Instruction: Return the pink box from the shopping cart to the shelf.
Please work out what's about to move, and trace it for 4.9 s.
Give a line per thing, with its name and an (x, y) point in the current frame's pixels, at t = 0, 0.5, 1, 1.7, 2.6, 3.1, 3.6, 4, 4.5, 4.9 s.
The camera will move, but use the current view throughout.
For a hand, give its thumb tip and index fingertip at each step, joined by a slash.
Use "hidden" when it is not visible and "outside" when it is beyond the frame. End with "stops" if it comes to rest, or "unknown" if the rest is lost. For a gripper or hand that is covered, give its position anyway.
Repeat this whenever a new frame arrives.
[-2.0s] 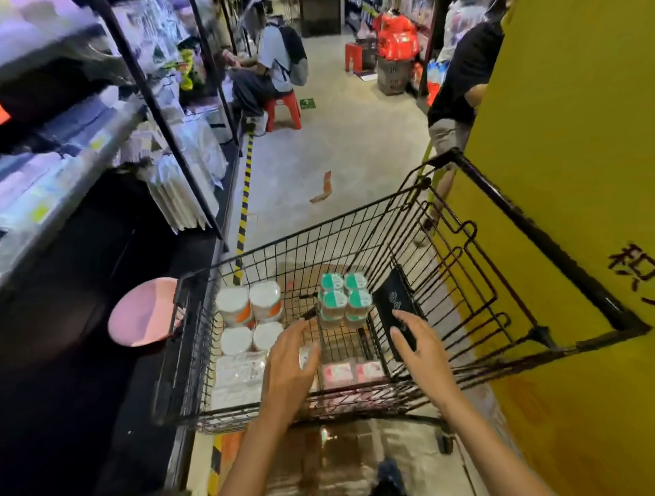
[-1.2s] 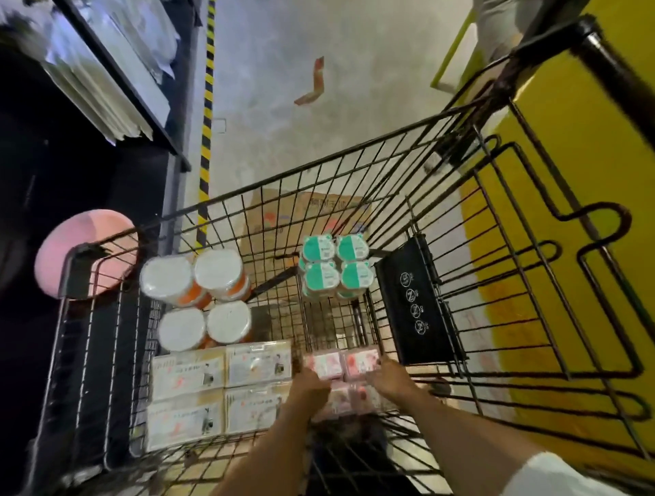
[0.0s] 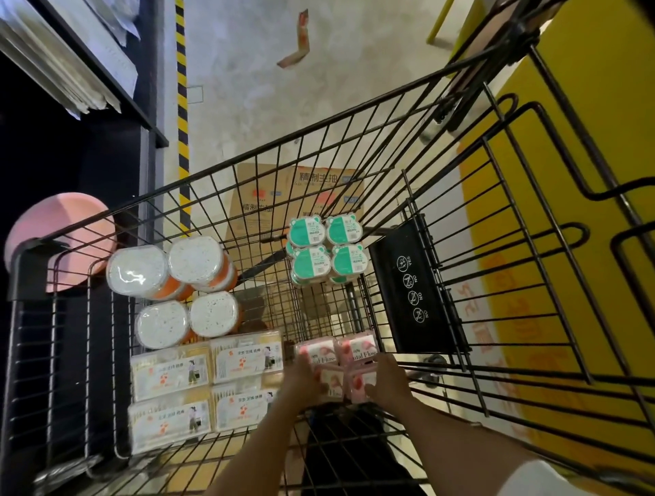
pink dental floss box: (317, 353) (300, 350) (278, 328) (109, 447) hidden hidden hidden hidden hidden hidden
pink dental floss box: (357, 348) (357, 349) (356, 360) (275, 323) hidden hidden hidden hidden hidden hidden
left hand: (325, 381)/(311, 355) (299, 357)/(296, 336) (279, 345)/(276, 320) outside/(102, 418) unknown
right hand: (364, 383)/(371, 355) (349, 381)/(372, 362) (332, 378)/(354, 363) (270, 369)/(264, 302) unknown

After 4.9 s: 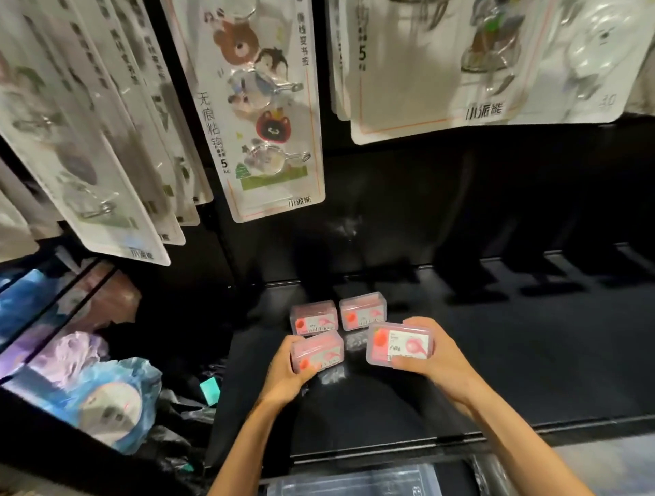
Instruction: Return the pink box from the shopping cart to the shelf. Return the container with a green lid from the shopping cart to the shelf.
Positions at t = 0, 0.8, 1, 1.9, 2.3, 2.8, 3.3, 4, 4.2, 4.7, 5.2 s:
pink dental floss box: (400, 345) (386, 327) (387, 327) (377, 340) (372, 333) (373, 332) (372, 334) hidden hidden hidden hidden
left hand: (318, 369)/(309, 347) (313, 355)/(301, 339) (314, 354)/(298, 336) (352, 415)/(359, 392) (354, 419)/(362, 396) (354, 420)/(362, 398) (414, 372)/(418, 348) outside unknown
right hand: (390, 366)/(401, 329) (381, 351)/(392, 317) (382, 351)/(393, 317) (382, 355)/(392, 330) (378, 345)/(382, 318) (377, 346)/(383, 321) (462, 371)/(466, 351) unknown

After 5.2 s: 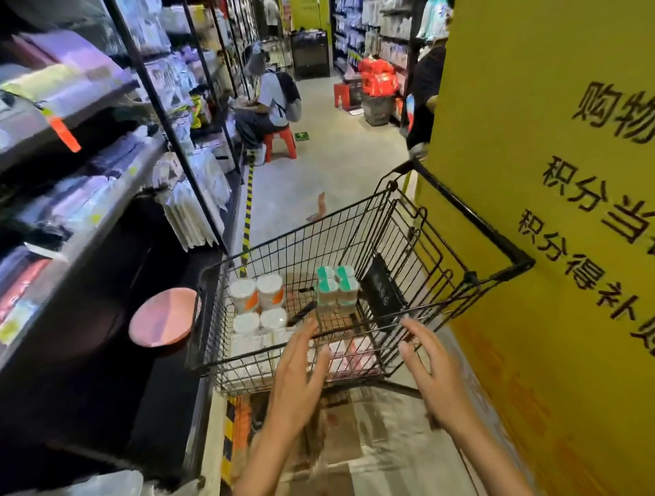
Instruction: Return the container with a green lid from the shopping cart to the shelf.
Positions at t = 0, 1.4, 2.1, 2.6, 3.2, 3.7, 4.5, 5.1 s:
pink dental floss box: (337, 350) (337, 350) (335, 345) (330, 333) (312, 308) (311, 308) (302, 295) (264, 282)
pink dental floss box: (360, 346) (360, 346) (360, 346) (359, 347) (357, 344) (352, 351) (342, 329) (308, 276)
left hand: (329, 349)/(319, 316) (336, 341)/(326, 346) (331, 341)/(322, 341) (335, 327)/(330, 325) (314, 306)/(310, 302) (314, 304)/(309, 303) (302, 295)/(298, 290) (282, 283)/(259, 276)
right hand: (399, 345)/(398, 317) (352, 337)/(360, 342) (356, 341)/(361, 345) (357, 343)/(364, 341) (350, 335)/(363, 334) (345, 348)/(363, 344) (334, 332)/(341, 324) (306, 282)/(306, 266)

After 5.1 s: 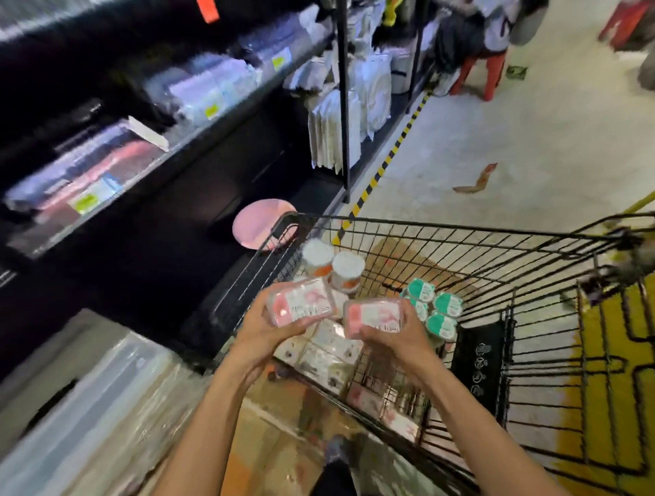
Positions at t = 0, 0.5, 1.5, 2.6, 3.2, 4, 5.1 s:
pink dental floss box: (301, 303) outside hidden hidden hidden hidden hidden
pink dental floss box: (374, 317) (17, 470) hidden hidden hidden hidden hidden
left hand: (315, 327)/(298, 291) outside unknown
right hand: (358, 335)/(378, 303) outside/(65, 397) unknown

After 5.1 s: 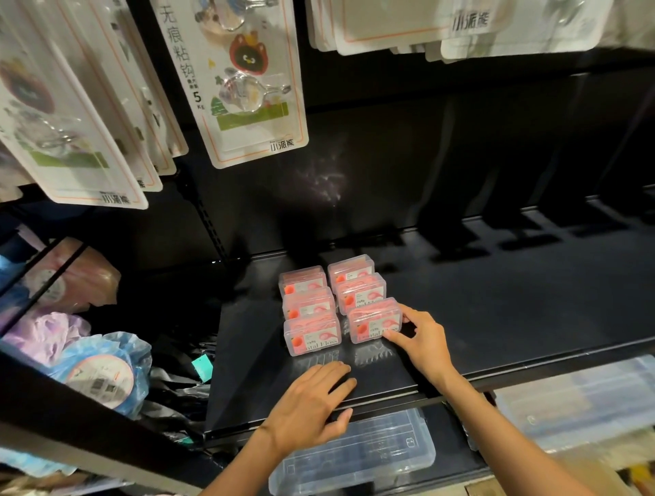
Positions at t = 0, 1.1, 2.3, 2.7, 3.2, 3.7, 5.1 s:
left hand: (350, 419)/(355, 389) (349, 416)/(354, 387) (568, 451)/(559, 406) outside unknown
right hand: (383, 333)/(388, 301) (382, 331)/(389, 307) (641, 466)/(635, 429) unknown

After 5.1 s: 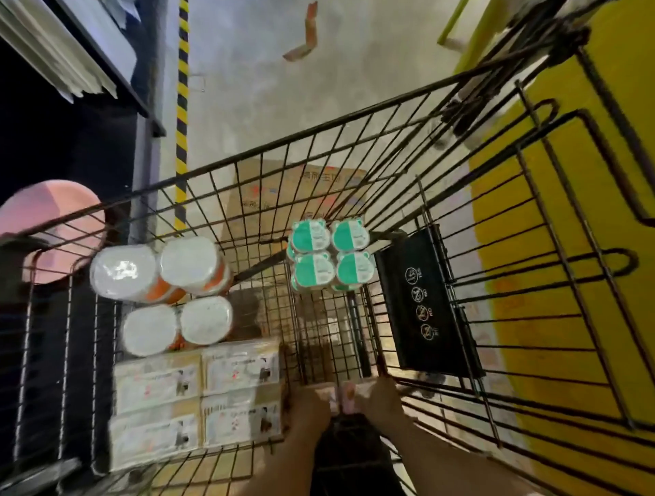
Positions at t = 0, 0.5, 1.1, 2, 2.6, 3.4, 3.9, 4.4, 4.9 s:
pink dental floss box: (319, 398) (323, 399) (317, 363) (214, 371) hidden hidden hidden hidden hidden
pink dental floss box: (358, 395) (363, 396) (358, 392) (322, 349) outside hidden hidden hidden hidden
left hand: (320, 400)/(308, 396) (316, 410)/(303, 396) (326, 368)/(325, 345) (222, 401)/(207, 355) unknown
right hand: (350, 392)/(369, 390) (367, 398)/(383, 386) (350, 388)/(379, 386) (307, 365)/(325, 337) outside unknown

